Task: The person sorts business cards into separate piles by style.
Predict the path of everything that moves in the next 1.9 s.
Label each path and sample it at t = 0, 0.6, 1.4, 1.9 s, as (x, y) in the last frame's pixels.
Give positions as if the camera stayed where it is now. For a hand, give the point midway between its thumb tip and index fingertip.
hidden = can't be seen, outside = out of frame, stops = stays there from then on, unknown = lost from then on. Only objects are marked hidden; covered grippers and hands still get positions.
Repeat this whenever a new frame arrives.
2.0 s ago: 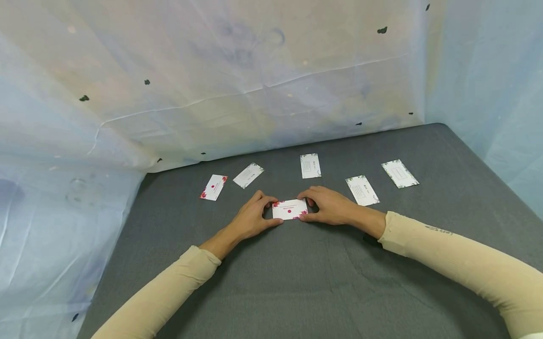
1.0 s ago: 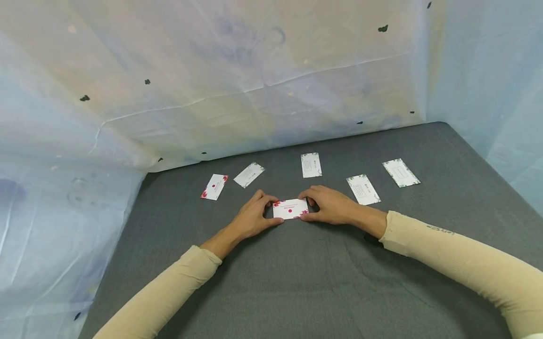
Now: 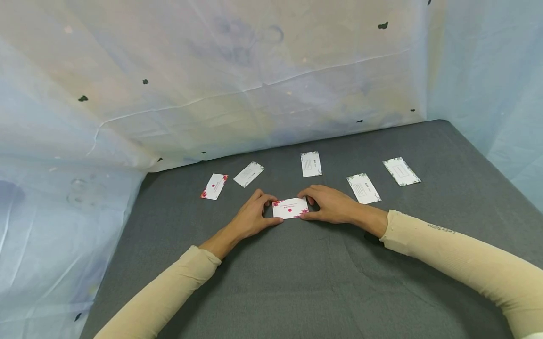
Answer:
left hand: (276, 211) (276, 211) (255, 200) (211, 188)
right hand: (295, 209) (296, 209) (288, 199) (253, 175)

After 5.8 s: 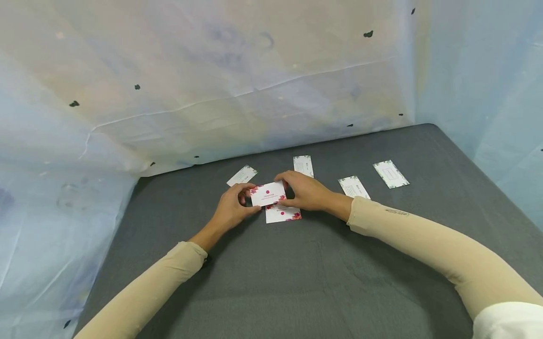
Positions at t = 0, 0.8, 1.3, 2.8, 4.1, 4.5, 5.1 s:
white business card with red flowers: (268, 194) (281, 202) (281, 202) (283, 209) stops
left hand: (255, 198) (267, 205) (267, 205) (270, 213) stops
right hand: (273, 193) (286, 202) (286, 202) (287, 210) stops

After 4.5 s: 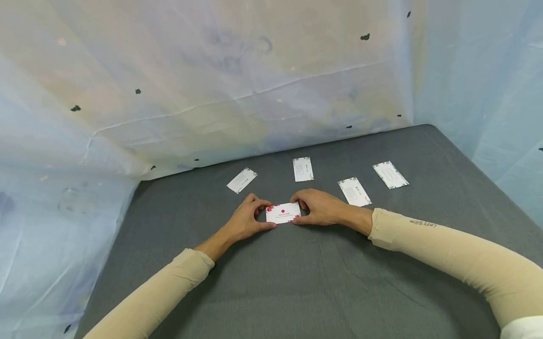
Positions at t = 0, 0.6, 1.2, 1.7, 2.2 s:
left hand: (271, 216) (271, 216) (271, 216) (271, 215) (294, 210)
right hand: (288, 214) (288, 213) (289, 213) (289, 206) (324, 197)

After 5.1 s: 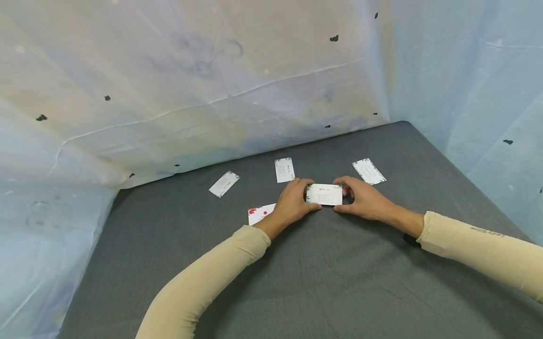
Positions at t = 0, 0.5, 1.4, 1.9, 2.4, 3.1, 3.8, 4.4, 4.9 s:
white business card with green leafy border: (324, 194) (325, 195) (318, 204) (308, 206) (305, 205) stops
left hand: (314, 195) (315, 196) (306, 207) (295, 211) (293, 210) stops
right hand: (331, 198) (331, 197) (324, 204) (314, 208) (311, 206) stops

